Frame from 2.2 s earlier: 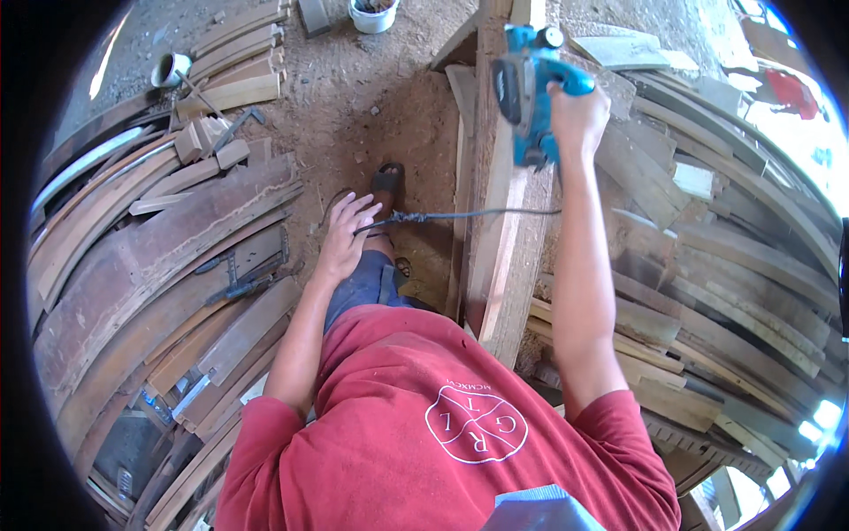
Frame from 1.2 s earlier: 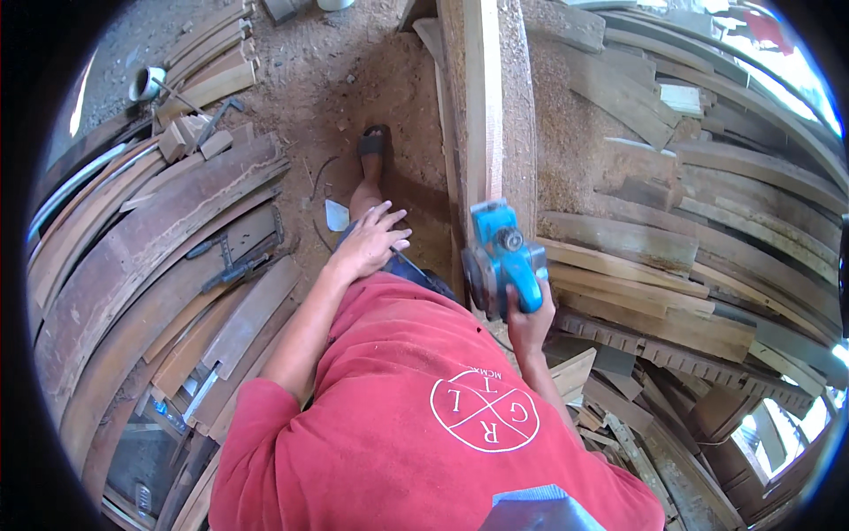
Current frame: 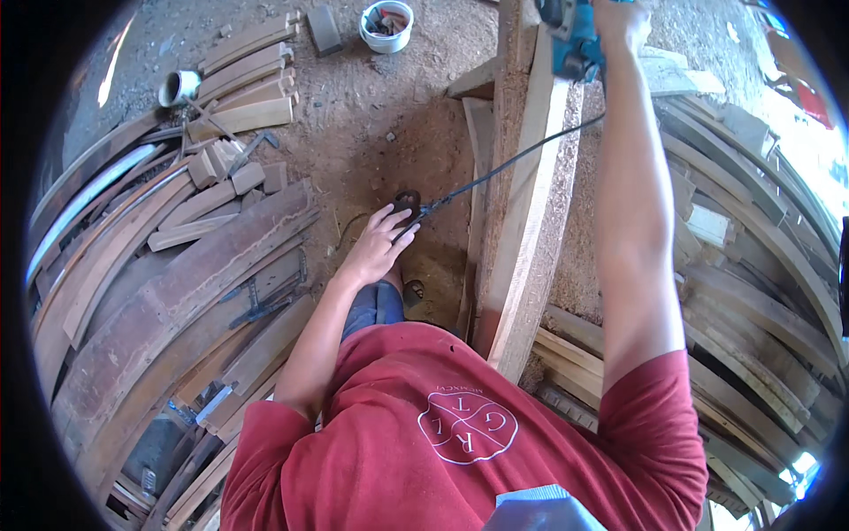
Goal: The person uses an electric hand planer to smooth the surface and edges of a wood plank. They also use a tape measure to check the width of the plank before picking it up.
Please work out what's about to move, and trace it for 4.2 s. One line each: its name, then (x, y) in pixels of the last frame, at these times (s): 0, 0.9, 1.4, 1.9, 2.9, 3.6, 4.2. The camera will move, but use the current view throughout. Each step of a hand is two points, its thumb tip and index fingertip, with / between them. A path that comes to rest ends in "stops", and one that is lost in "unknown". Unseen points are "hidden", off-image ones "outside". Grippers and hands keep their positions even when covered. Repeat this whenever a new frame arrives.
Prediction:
teal electric hand planer: (573, 29) (486, 399) (508, 402) (514, 389) (512, 421) (493, 394) (498, 373)
pale planed wood plank: (528, 186) (528, 186) (531, 180) (604, 149) (527, 201) (510, 210) (510, 210)
left hand: (412, 237)/(415, 226) (408, 331)/(414, 299) (494, 374)/(492, 341) (564, 469)/(564, 400) (496, 377)/(494, 333) (471, 343)/(483, 313) (469, 338)/(477, 317)
right hand: (608, 2)/(617, 7) (481, 419)/(491, 414) (503, 410)/(513, 406) (516, 397)/(524, 390) (510, 434)/(516, 430) (496, 409)/(515, 395) (507, 386)/(522, 371)

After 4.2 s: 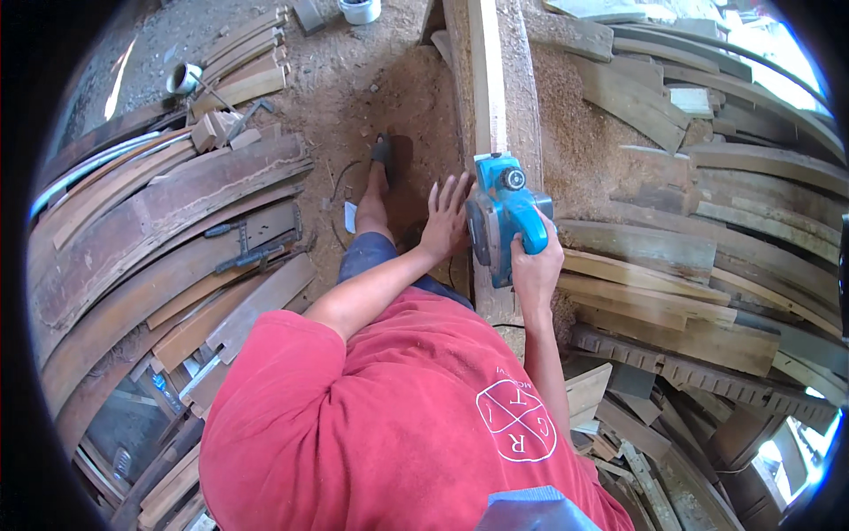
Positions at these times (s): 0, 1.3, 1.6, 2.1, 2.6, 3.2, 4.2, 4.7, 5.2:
teal electric hand planer: (505, 218) (490, 45) (488, 13) outside outside outside (539, 220) (554, 236) (554, 236)
pale planed wood plank: (488, 100) (488, 100) (488, 100) (488, 100) (488, 100) (488, 100) (488, 100) (517, 97) (515, 139)
left hand: (470, 226)/(473, 187) (448, 197)/(460, 190) (454, 165)/(464, 142) (469, 160)/(507, 146) (465, 168)/(508, 162) (384, 110)/(403, 107) (337, 196)/(336, 188) (443, 91)/(448, 92) (506, 35)/(523, 64)
right hand: (521, 235)/(535, 211) (509, 37)/(517, 24) (505, 4)/outside outside outside outside (523, 207)/(549, 200) (531, 255)/(544, 248) (528, 312)/(551, 295)

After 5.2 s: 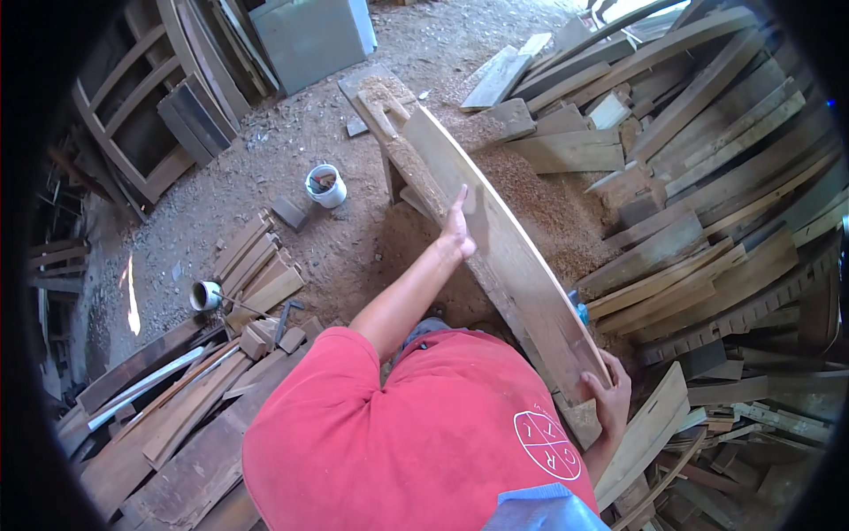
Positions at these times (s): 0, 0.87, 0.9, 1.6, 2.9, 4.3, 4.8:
pale planed wood plank: (511, 252) (464, 209) (468, 210) (478, 234) (606, 418) (637, 469) (627, 473)
left hand: (464, 187)/(486, 198) (444, 166)/(480, 150) (446, 165)/(478, 147) (466, 165)/(500, 152) (642, 425)/(642, 424) (583, 412)/(586, 402) (581, 401)/(589, 396)
right hand: (583, 375)/(593, 354) (581, 387)/(591, 380) (580, 387)/(587, 383) (561, 394)/(605, 372) (573, 495)/(605, 500) (596, 506)/(614, 509) (605, 504)/(605, 512)

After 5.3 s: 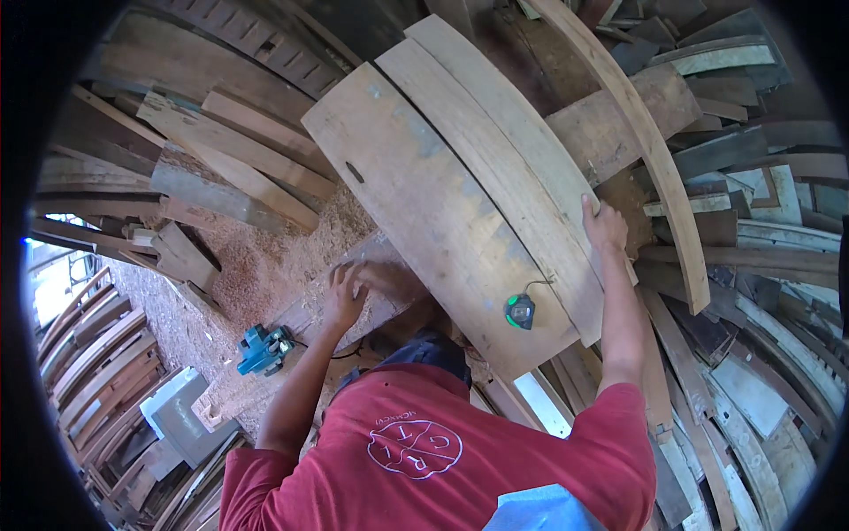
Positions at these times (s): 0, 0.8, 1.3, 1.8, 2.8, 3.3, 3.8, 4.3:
tan rough wood plank: (232, 166) (232, 166) (232, 166) (232, 166) (230, 143) (189, 218) (415, 117) (618, 178)
left hand: (366, 287)/(362, 262) (372, 257)/(356, 234) (364, 258)/(343, 238) (364, 281)/(334, 252) unknown
right hand: (584, 196)/(599, 208) (629, 288)/(645, 297) (612, 297)/(603, 289) (462, 173)/(476, 150) (169, 102)/(146, 98) (170, 169)/(149, 156) (783, 387)/(781, 365) (683, 285)/(674, 283)

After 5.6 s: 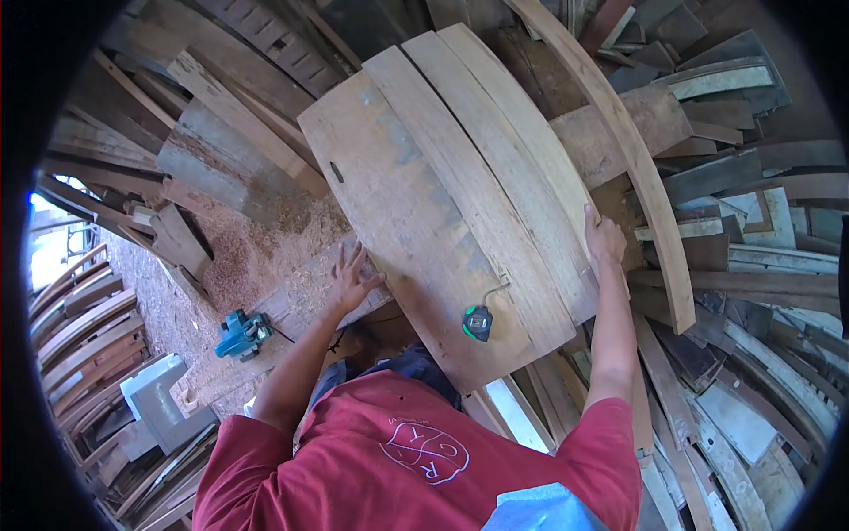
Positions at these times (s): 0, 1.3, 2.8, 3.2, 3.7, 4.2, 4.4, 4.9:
tan rough wood plank: (541, 139) (550, 157) stops
green and black tape measure: (476, 323) (332, 364) (347, 271) (349, 276) (350, 273) (349, 274) (343, 277) (340, 277)
left hand: (384, 277)/(364, 243) (344, 369)/(342, 315) (361, 265)/(359, 263) (368, 266)/(369, 265) (367, 263)/(368, 263) (365, 261)/(364, 262) (362, 266)/(360, 263) (358, 266)/(356, 263)
right hand: (588, 207)/(598, 223) (347, 366)/(338, 340) (529, 288)/(530, 281) (521, 285)/(524, 278) (506, 286)/(508, 280) (503, 284)/(507, 279) (500, 284)/(506, 279) (511, 293)/(521, 286)

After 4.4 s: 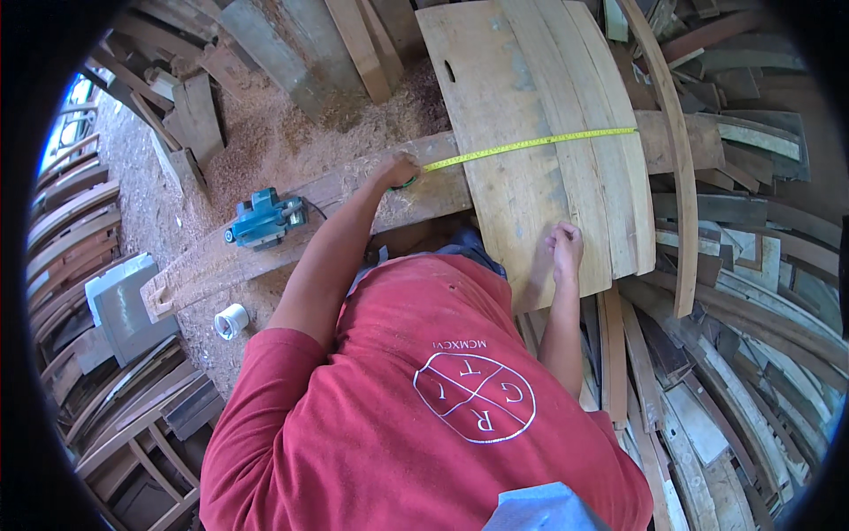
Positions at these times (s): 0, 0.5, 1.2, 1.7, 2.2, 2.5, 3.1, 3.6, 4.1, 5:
tan rough wood plank: (629, 133) (629, 133) (629, 133) (629, 133) (629, 133) (629, 133) (634, 136) (630, 127) (632, 131) (348, 41)
green and black tape measure: (403, 179) (397, 179) (389, 177) (383, 188) (370, 188) (361, 188) (358, 188) (355, 187) (445, 166) hidden
left hand: (423, 174)/(415, 172) (414, 174)/(408, 173) (407, 173)/(404, 172) (401, 181)/(398, 182) (388, 180)/(384, 182) (377, 180)/(372, 183) (373, 181)/(374, 184) (369, 181)/(369, 184) (457, 168)/(451, 166) (330, 62)/(299, 48)
right hand: (555, 225)/(558, 223) (562, 236)/(569, 233) (488, 326)/(491, 325) (509, 332)/(505, 331) (532, 319)/(529, 313) (593, 308)/(600, 309) (633, 260)/(645, 267) (636, 228)/(649, 231) (647, 192)/(653, 205) (442, 155)/(456, 153)

